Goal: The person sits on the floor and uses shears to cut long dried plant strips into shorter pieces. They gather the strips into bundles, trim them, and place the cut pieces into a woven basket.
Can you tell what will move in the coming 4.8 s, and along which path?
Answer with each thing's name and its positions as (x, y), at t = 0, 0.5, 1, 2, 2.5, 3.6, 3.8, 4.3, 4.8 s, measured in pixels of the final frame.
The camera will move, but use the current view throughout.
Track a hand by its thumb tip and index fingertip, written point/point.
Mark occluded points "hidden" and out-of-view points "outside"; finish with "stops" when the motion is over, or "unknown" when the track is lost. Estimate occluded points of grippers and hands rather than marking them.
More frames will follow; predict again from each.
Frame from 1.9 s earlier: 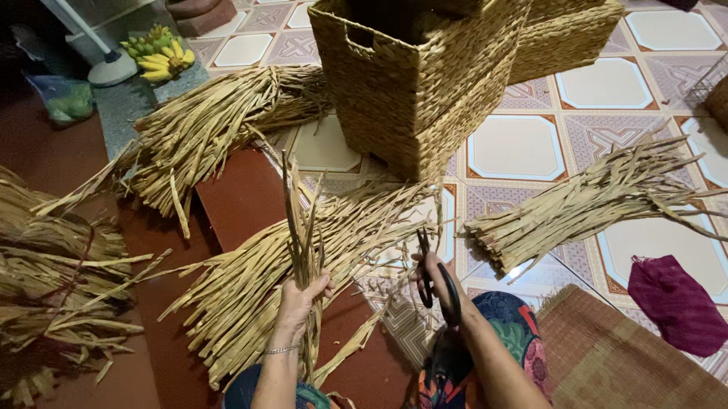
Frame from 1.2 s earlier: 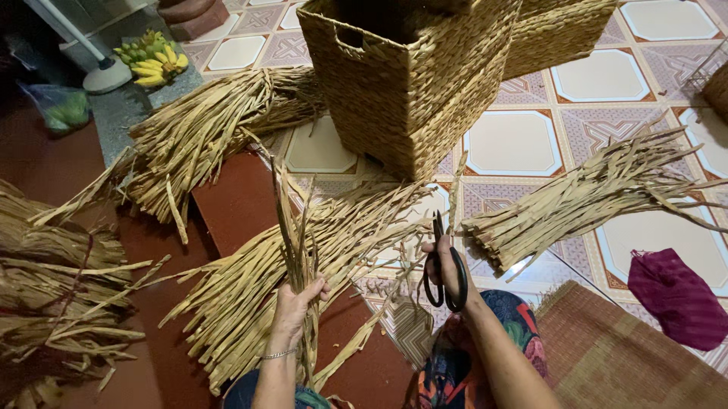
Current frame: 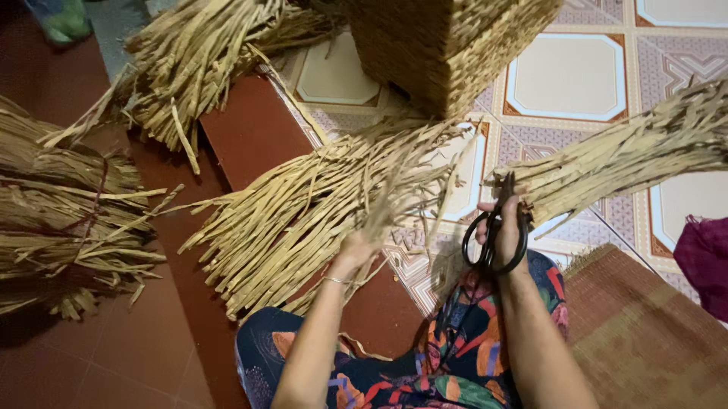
black shears: (498, 223) (443, 246) (426, 244) (430, 236) (421, 242) stops
bundle of dried plant strips: (373, 227) (314, 207) (291, 217) (292, 186) (244, 126) (330, 142) (327, 147) (357, 140) (376, 147)
left hand: (384, 241)/(383, 241) (338, 219)/(341, 217) (319, 250)/(328, 234) (318, 204)/(316, 205) (261, 139)/(263, 116) (314, 213)/(316, 173) (316, 240)/(295, 171) (360, 228)/(358, 205) (386, 224)/(361, 169)
right hand: (515, 199)/(480, 209) (437, 228)/(422, 236) (421, 231)/(406, 235) (421, 239)/(435, 224) (392, 241)/(408, 202) (336, 228)/(337, 194) (333, 239)/(339, 208) (360, 233)/(365, 225) (357, 247)/(361, 231)

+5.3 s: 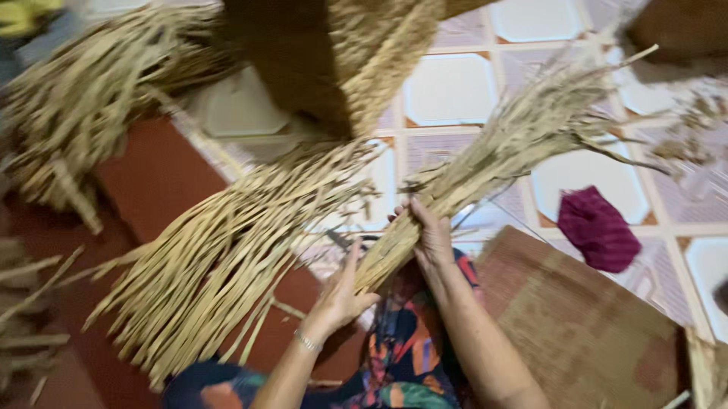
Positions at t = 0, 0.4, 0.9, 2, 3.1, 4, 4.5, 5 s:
black shears: (345, 244) (345, 244) (345, 244) (345, 244) (367, 251) (368, 265) (352, 255) (351, 253)
bundle of dried plant strips: (472, 176) (543, 97) (510, 141) (489, 132) stops
long dried plant strip: hidden hidden hidden hidden (288, 254) (277, 223) (292, 219) (299, 228)
left hand: (376, 299)/(353, 236) (425, 190)/(440, 146) (429, 207)/(434, 180) (410, 206)/(399, 181) (268, 290)/(265, 289) (253, 287)/(256, 273) (258, 303)/(262, 283) (262, 311)/(266, 290)
right hand: (415, 202)/(414, 200) (542, 67)/(562, 54) (510, 172)/(529, 169) (466, 158)/(503, 155) (366, 250)/(373, 238) (375, 248)/(353, 248) (372, 229)/(324, 242) (372, 222)/(320, 244)

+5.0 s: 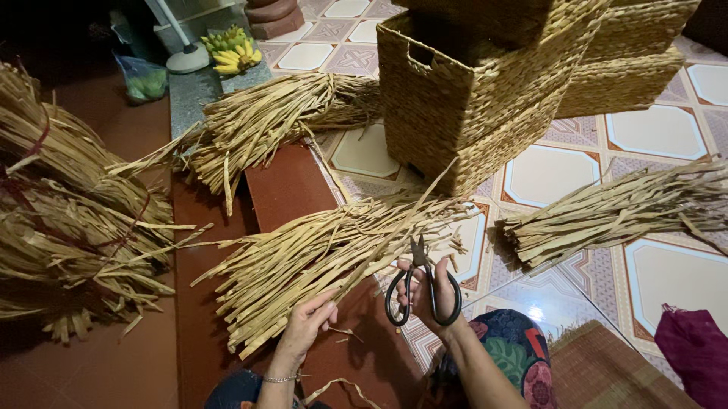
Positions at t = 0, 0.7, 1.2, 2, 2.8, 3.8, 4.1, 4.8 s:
black shears: (422, 278) (427, 267) (482, 276) (496, 266) (465, 288) (490, 269) (496, 274) (463, 276)
long dried plant strip: (381, 248) (378, 261) (358, 246) (385, 288) (374, 274) (339, 241) (365, 294) (347, 352)
left hand: (332, 306)/(339, 290) (334, 309)/(340, 295) (314, 295)/(318, 297) (339, 309)/(340, 301) (334, 303)/(343, 308) (321, 284)/(327, 284) (354, 303)/(357, 303) (396, 256)/(391, 247)
right hand: (447, 257)/(396, 265) (451, 247)/(406, 255) (488, 266)/(468, 258) (495, 262)/(475, 252) (484, 271)/(431, 272) (508, 251)/(468, 251) (520, 266)/(491, 252) (468, 258)/(449, 266)

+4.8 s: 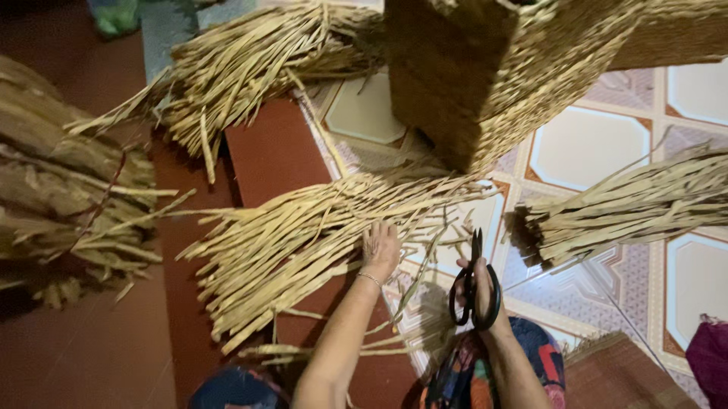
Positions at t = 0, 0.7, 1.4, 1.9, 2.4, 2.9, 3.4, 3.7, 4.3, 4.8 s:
black shears: (474, 282) (476, 293) (481, 285) (480, 284) (478, 284) (418, 307) (423, 299) (452, 302) (474, 291) (517, 294)
thin dried plant strip: hidden hidden hidden hidden (405, 231) (414, 228) (402, 240) (395, 244) hidden hidden
left hand: (398, 242)/(394, 232) (378, 245)/(379, 245) (386, 271)/(390, 263) (375, 257)/(369, 252) (374, 256)/(370, 255) (371, 262)/(365, 262) (374, 267)/(374, 257) (339, 234)/(346, 246) (314, 271)/(315, 269) (382, 287)/(376, 279)
right hand: (482, 260)/(459, 263) (481, 277)/(460, 271) (472, 278)/(461, 263) (491, 262)/(466, 264) (481, 267)/(463, 268) (402, 303)/(408, 274) (414, 295)/(410, 284) (459, 281)/(441, 285) (490, 276)/(461, 268) (546, 283)/(514, 263)

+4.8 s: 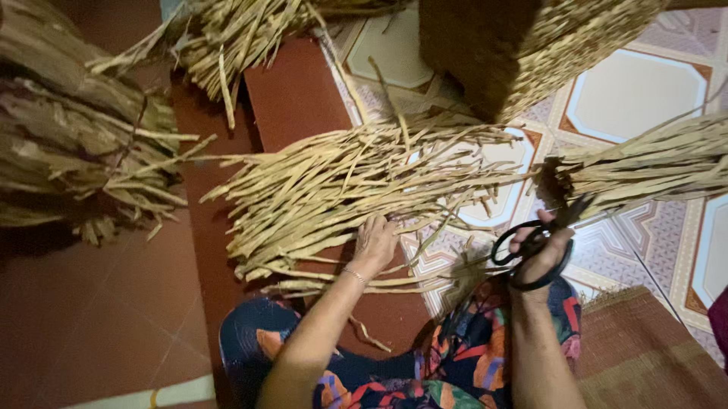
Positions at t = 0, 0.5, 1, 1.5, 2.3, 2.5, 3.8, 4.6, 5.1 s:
black shears: (540, 244) (533, 240) (486, 254) (499, 263) (523, 251) (506, 255) (506, 256) (464, 258) (478, 262)
pale dried plant strip: (392, 225) (415, 210) (394, 206) (398, 219) (381, 265) (381, 265) hidden hidden hidden
thin dried plant strip: hidden hidden hidden hidden hidden hidden (401, 211) (412, 214) (414, 225)
left hand: (399, 238)/(394, 230) (412, 221)/(414, 220) (350, 221)/(356, 212) (362, 234)/(365, 226) (374, 205)/(373, 209) (363, 201)/(368, 200) (406, 214)/(404, 207) (402, 225)/(405, 217) (403, 235)/(407, 224)
right hand: (573, 232)/(539, 214) (562, 229)/(523, 212) (495, 253)/(469, 226) (501, 247)/(482, 242) (531, 233)/(506, 231) (513, 237)/(489, 232) (517, 232)/(491, 232) (457, 252)/(452, 241) (476, 249)/(460, 248)

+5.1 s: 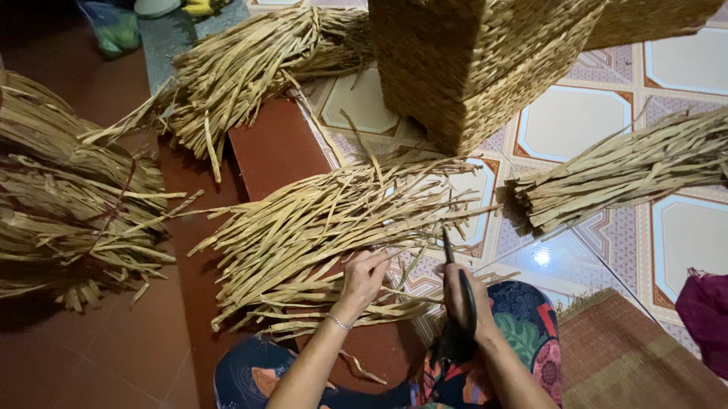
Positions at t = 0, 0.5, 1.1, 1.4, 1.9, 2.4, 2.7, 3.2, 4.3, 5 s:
black shears: (456, 282) (488, 272) (530, 270) (523, 269) (515, 271) (468, 273) (465, 270) (476, 271) (443, 287) (472, 278)
thin dried plant strip: (396, 252) (397, 292) hidden hidden hidden hidden hidden hidden hidden hidden
greenish dried plant strip: (409, 270) (409, 270) (409, 270) (419, 265) (420, 264) (403, 248) (408, 249) (411, 249) (418, 286) hidden
left hand: (386, 262)/(389, 252) (395, 274)/(388, 287) (396, 251)/(396, 250) (406, 274)/(401, 268) (408, 288)/(411, 282) (378, 268)/(381, 261) (381, 271)/(384, 264) (388, 271)/(392, 265) (410, 293)/(410, 286) (379, 241)/(380, 242)
right hand: (452, 269)/(439, 270) (497, 252)/(472, 252) (561, 262)/(525, 246) (550, 257)/(514, 244) (538, 255)/(504, 246) (469, 258)/(449, 255) (460, 260)/(446, 253) (479, 258)/(459, 261) (445, 271)/(425, 274) (491, 255)/(456, 257)

